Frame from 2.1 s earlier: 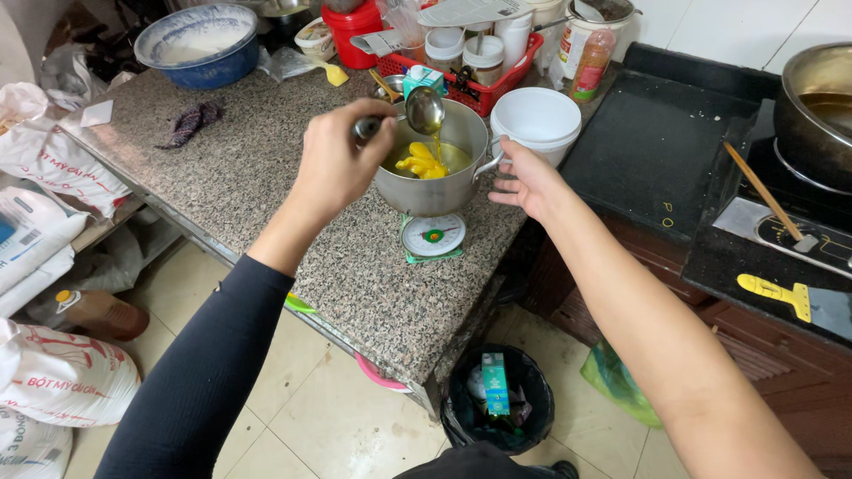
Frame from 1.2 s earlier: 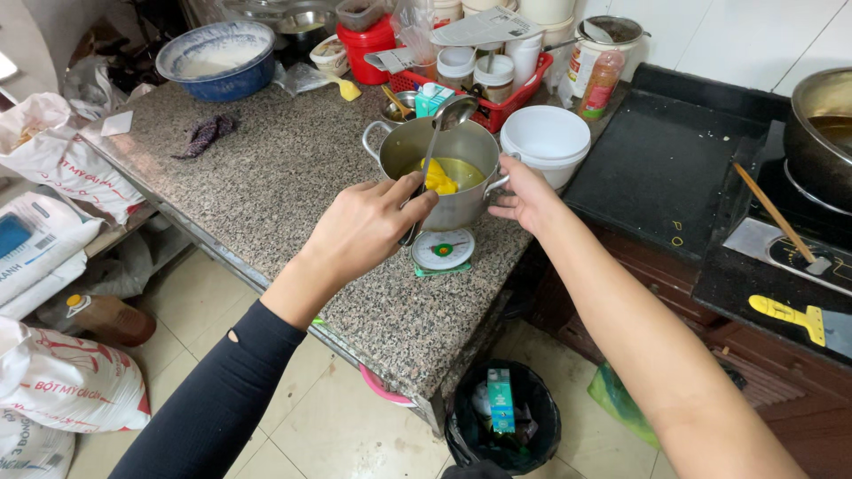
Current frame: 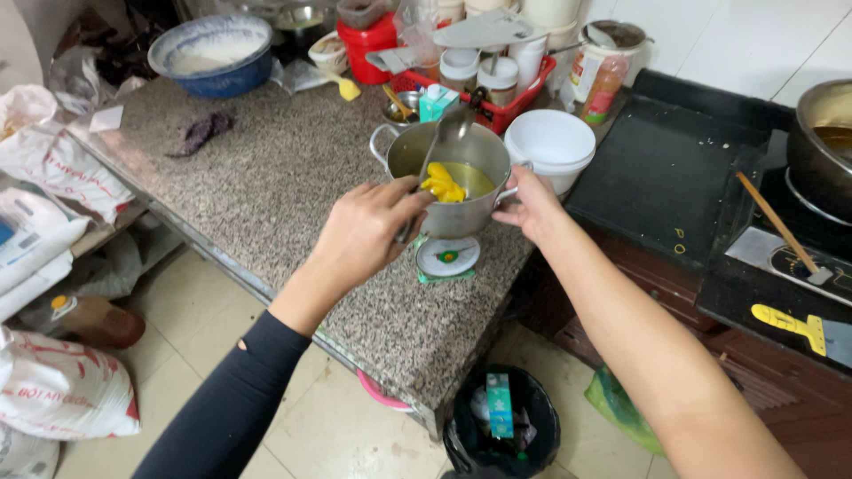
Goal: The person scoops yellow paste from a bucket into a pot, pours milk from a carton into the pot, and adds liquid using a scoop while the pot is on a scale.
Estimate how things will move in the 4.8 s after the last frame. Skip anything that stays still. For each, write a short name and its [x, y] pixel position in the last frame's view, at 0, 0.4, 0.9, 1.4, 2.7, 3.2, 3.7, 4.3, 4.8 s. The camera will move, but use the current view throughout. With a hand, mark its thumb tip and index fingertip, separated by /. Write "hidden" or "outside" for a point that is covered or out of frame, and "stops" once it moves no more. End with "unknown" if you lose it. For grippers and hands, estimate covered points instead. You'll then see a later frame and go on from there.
metal ladle with black handle: [431, 154] [435, 150] [802, 157] outside outside outside outside outside outside
two-handled aluminium pot: [449, 178] [490, 167] outside outside outside outside outside outside outside
left hand: [418, 218]/[425, 195] [393, 135]/[404, 134] outside outside outside outside outside outside outside
right hand: [511, 166]/[513, 183] [553, 169]/[550, 188] outside outside outside outside outside outside outside

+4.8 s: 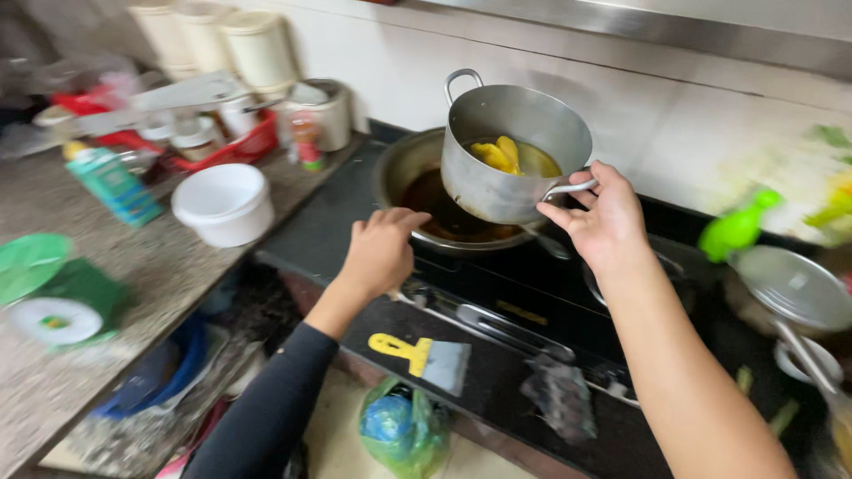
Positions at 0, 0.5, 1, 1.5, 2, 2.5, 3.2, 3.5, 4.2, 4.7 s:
two-handled aluminium pot: [514, 153] [159, 217] outside [7, 239] [16, 259] stops
teal milk carton: [115, 185] [115, 185] [115, 185] [115, 185] [115, 185] [115, 185] [115, 185] [99, 197] outside outside
left hand: [402, 245]/[423, 215] [0, 299]/[20, 274] outside outside outside outside [123, 197]/[144, 150] [89, 213]/[104, 171] outside outside
right hand: [596, 164]/[584, 179] [270, 194]/[267, 212] [72, 200]/[75, 217] [96, 208]/[100, 223] [116, 229]/[135, 236] [42, 191]/[42, 214] [9, 158]/[28, 159] outside outside outside/[30, 363]

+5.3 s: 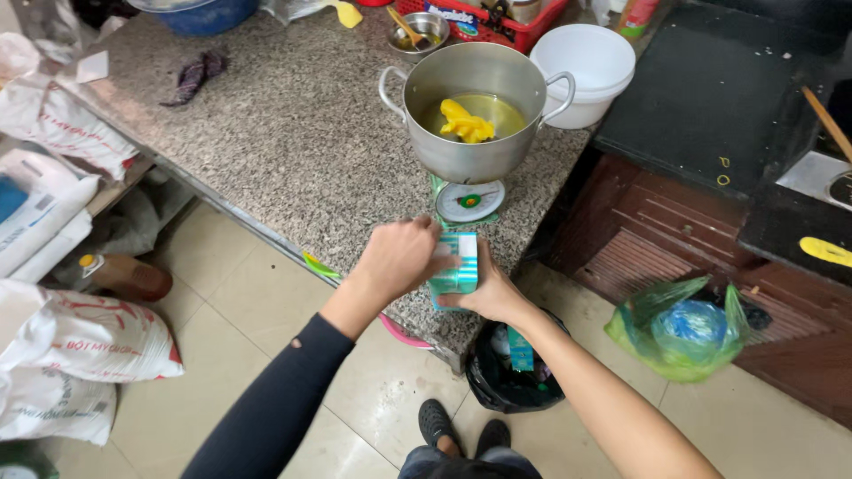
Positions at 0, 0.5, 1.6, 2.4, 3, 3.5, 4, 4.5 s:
teal milk carton: [454, 269] [452, 266] [619, 157] [648, 129] stops
left hand: [451, 263]/[432, 242] [445, 257]/[425, 252] [462, 118]/[450, 120] [466, 106]/[457, 105] [465, 109]/[458, 109] [466, 110]/[460, 109] [464, 116]/[456, 103] [470, 119]/[461, 105]
right hand: [439, 303]/[462, 239] [436, 304]/[463, 241] [586, 173]/[623, 82] [605, 143]/[619, 52] [613, 135]/[632, 48] stops

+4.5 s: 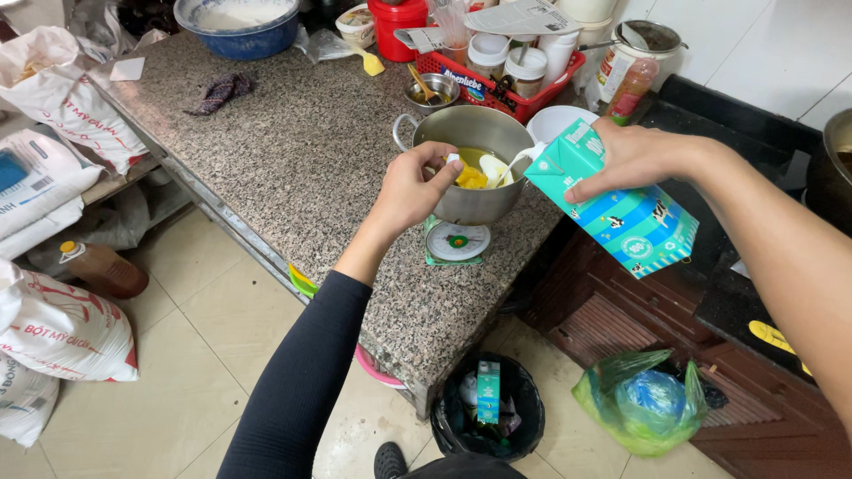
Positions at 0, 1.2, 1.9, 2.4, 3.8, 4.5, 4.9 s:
teal milk carton: [611, 198] [604, 199] [498, 272] [415, 291] [422, 297] [650, 245] [638, 180]
small white carton cap: [453, 158] [453, 164] [423, 210] [391, 263] hidden [683, 201] [664, 144]
left hand: [459, 166]/[454, 154] [457, 172]/[453, 159] [423, 217]/[426, 215] [397, 282]/[396, 265] [418, 286]/[411, 266] [662, 232]/[665, 197] [611, 231]/[610, 213]
right hand: [574, 201]/[599, 132] [570, 197]/[601, 136] [489, 286]/[507, 216] [405, 318]/[426, 261] [406, 328]/[437, 279] [640, 258]/[676, 214] [634, 187]/[673, 158]

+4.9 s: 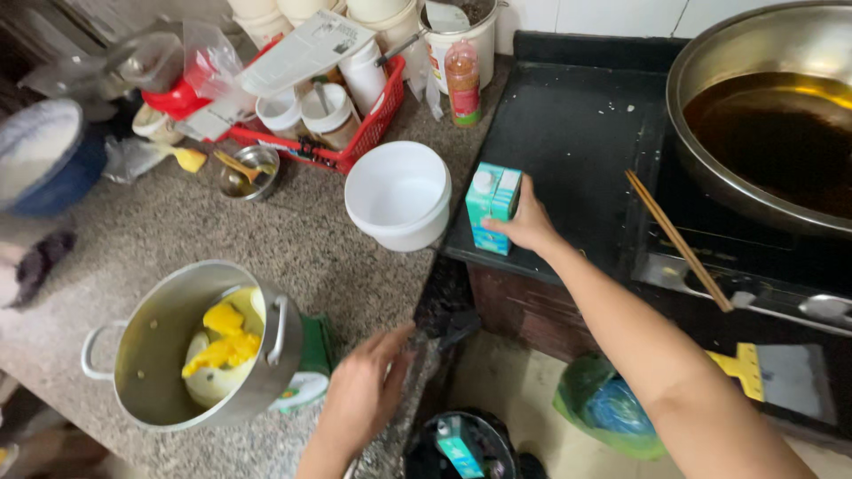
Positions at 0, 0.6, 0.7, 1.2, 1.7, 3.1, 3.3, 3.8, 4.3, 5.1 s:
small white carton cap: [483, 178] [499, 227] hidden hidden hidden hidden hidden hidden hidden hidden
left hand: [409, 358]/[409, 327] [573, 423]/[576, 346] outside/[714, 459] unknown
right hand: [485, 221]/[520, 170] [518, 333]/[480, 314] [593, 404]/[513, 372] unknown

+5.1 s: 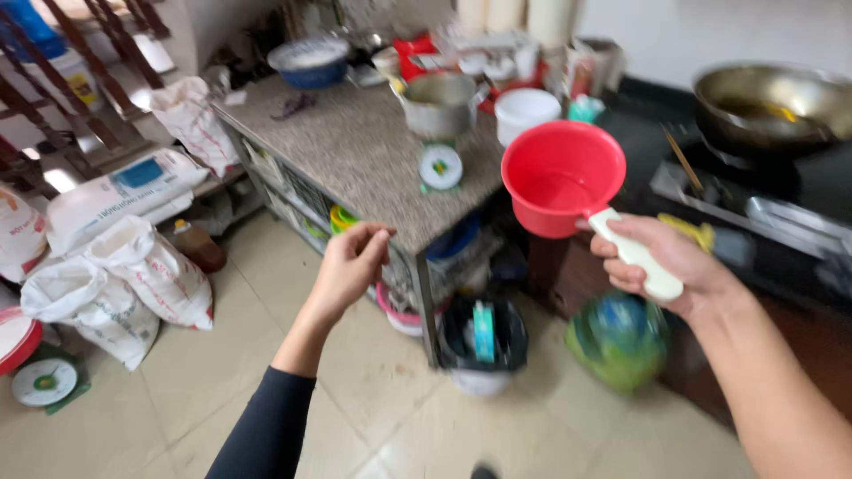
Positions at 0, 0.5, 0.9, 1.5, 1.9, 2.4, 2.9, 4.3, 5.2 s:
red plastic scoop with white handle: [567, 182] [490, 44] [483, 30] [484, 38] [484, 37] [484, 36] [482, 35] [476, 36] [472, 41]
left hand: [385, 231]/[395, 231] [385, 109]/[393, 112] [407, 84]/[415, 87] [424, 83]/[430, 87] stops
right hand: [613, 220]/[589, 225] [518, 67]/[511, 77] [507, 56]/[506, 66] [503, 63]/[504, 71] [504, 63]/[504, 71] [503, 62]/[503, 71] [500, 61]/[500, 71] [495, 63]/[497, 72] [491, 67]/[494, 77]

